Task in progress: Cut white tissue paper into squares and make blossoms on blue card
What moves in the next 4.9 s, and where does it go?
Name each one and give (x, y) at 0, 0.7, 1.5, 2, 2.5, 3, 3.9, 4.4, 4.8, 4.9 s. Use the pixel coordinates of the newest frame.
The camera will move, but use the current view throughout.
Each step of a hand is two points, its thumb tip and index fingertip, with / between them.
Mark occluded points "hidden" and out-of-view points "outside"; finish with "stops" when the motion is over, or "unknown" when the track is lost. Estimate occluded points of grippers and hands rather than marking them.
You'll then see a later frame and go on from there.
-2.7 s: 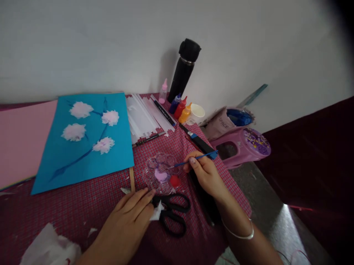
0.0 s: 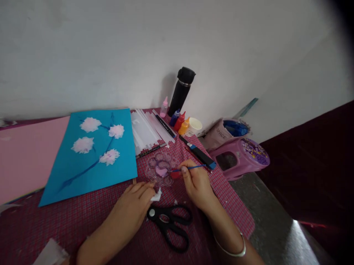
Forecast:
blue paintbrush: (187, 168) (185, 165) (186, 175) (182, 177) (197, 167) (195, 170) (190, 178) (182, 183) (186, 167) (186, 166)
crumpled paint-stained tissue: (157, 196) (158, 195) (148, 189) (144, 187) (153, 200) (158, 198) (161, 200) stops
left hand: (150, 198)/(157, 196) (147, 198)/(157, 196) (149, 189)/(149, 192) (142, 188)/(145, 188) (147, 200)/(151, 205) (149, 200)/(158, 197) (149, 201)/(160, 200) (147, 203)/(159, 201) stops
right hand: (183, 167)/(178, 170) (184, 159)/(183, 165) (189, 170)/(183, 176) (187, 174)/(180, 178) (197, 163)/(191, 168) (190, 168)/(185, 172) (184, 177)/(178, 180) (175, 180)/(173, 186) (180, 166)/(179, 174) (181, 165)/(179, 174)

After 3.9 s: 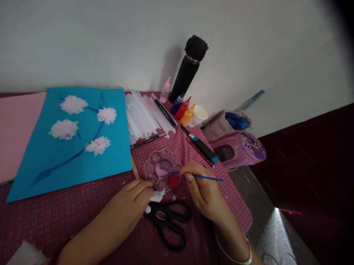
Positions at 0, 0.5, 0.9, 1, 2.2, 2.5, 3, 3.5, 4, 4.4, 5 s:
blue paintbrush: (195, 176) (184, 181) (189, 162) (189, 161) (193, 159) (194, 156) (191, 158) (189, 158) (193, 158) (191, 158) (189, 159)
crumpled paint-stained tissue: (158, 196) (159, 198) (158, 197) (158, 197) (149, 190) (150, 188) (150, 187) (150, 186) (151, 186) (152, 189) (152, 189)
left hand: (144, 197)/(157, 195) (142, 199)/(156, 196) (144, 199)/(154, 198) (145, 199)/(154, 198) (143, 194)/(148, 194) (145, 193)/(149, 193) (145, 191)/(148, 194) (146, 190)/(147, 195) (146, 191)/(148, 195) (146, 195)/(148, 196) (147, 194)/(150, 194)
right hand: (187, 174)/(180, 178) (177, 178)/(174, 183) (183, 160)/(181, 170) (183, 159)/(181, 169) (191, 155)/(185, 159) (189, 154)/(184, 158) (187, 154)/(182, 159) (185, 155)/(181, 159) (193, 152)/(189, 157) (190, 152)/(188, 157) (185, 155)/(184, 160)

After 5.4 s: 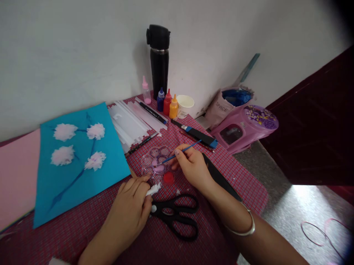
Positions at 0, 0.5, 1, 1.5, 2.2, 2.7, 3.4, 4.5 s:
blue paintbrush: (180, 152) (183, 151) (183, 151) (179, 152) (185, 163) hidden hidden outside
crumpled paint-stained tissue: (154, 189) (154, 189) (153, 189) (154, 189) (135, 191) hidden hidden hidden
left hand: (148, 195)/(151, 195) (148, 194)/(151, 195) (148, 195)/(151, 196) (148, 194)/(151, 195) (132, 199)/(136, 205) unknown
right hand: (174, 150)/(174, 156) (181, 146)/(181, 151) (180, 148)/(180, 153) (174, 149)/(176, 155) (191, 154)/(188, 159) unknown

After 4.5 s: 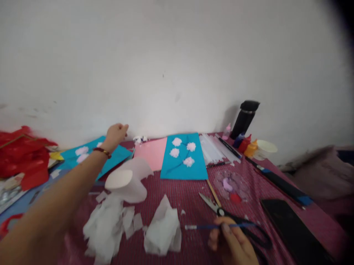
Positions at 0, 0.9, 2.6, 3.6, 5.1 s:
blue paintbrush: (220, 226) (200, 198) (201, 198) (213, 198) outside
white tissue sheet: (163, 230) (168, 210) (178, 214) (195, 195) outside
white tissue paper roll: (127, 183) (127, 183) (146, 141) (143, 144) (142, 145)
left hand: (128, 126)/(127, 132) (159, 209)/(160, 214) (147, 142)/(147, 128) (150, 156)/(149, 138) outside
right hand: (222, 222)/(216, 223) (196, 195)/(190, 194) (194, 204)/(193, 202) (202, 201)/(201, 195) outside

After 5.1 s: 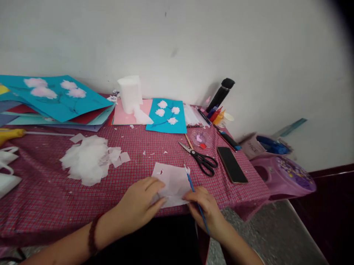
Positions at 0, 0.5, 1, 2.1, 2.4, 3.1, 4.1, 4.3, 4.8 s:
blue paintbrush: (196, 197) hidden hidden (213, 153) stops
white tissue sheet: (171, 185) (169, 187) (170, 187) (169, 187) (165, 184) (157, 175) (163, 170) (175, 158) (157, 181)
left hand: (161, 197)/(164, 188) (154, 179)/(166, 168) (159, 174)/(164, 168) (160, 169)/(166, 159) (160, 175)/(167, 153) (155, 164)/(156, 162) (157, 148)/(160, 144) (180, 180)/(186, 165) (146, 195)/(155, 195)
right hand: (191, 202)/(184, 201) (202, 155)/(196, 152) (223, 161)/(212, 152) (183, 180)/(182, 159) (175, 175)/(162, 162) (170, 167)/(165, 165) (172, 164)/(169, 158) (181, 168)/(179, 164) (187, 211)/(181, 209)

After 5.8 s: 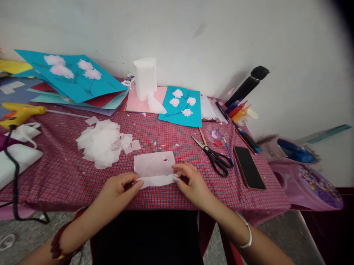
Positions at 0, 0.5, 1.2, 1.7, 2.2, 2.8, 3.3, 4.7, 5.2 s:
white tissue sheet: (155, 169) (158, 172) (158, 174) (158, 174) (158, 174) (160, 182) (164, 201) stops
left hand: (142, 181)/(138, 191) (141, 185)/(144, 177) (143, 186)/(137, 196) (143, 190)/(134, 197) (126, 174)/(125, 163) (153, 212)/(155, 214) unknown
right hand: (177, 178)/(171, 169) (181, 182)/(176, 172) (181, 181)/(176, 172) (181, 179)/(177, 170) (163, 222)/(157, 191) (176, 231)/(169, 234) (185, 214)/(169, 226) (171, 233)/(164, 238) (174, 226)/(164, 235)

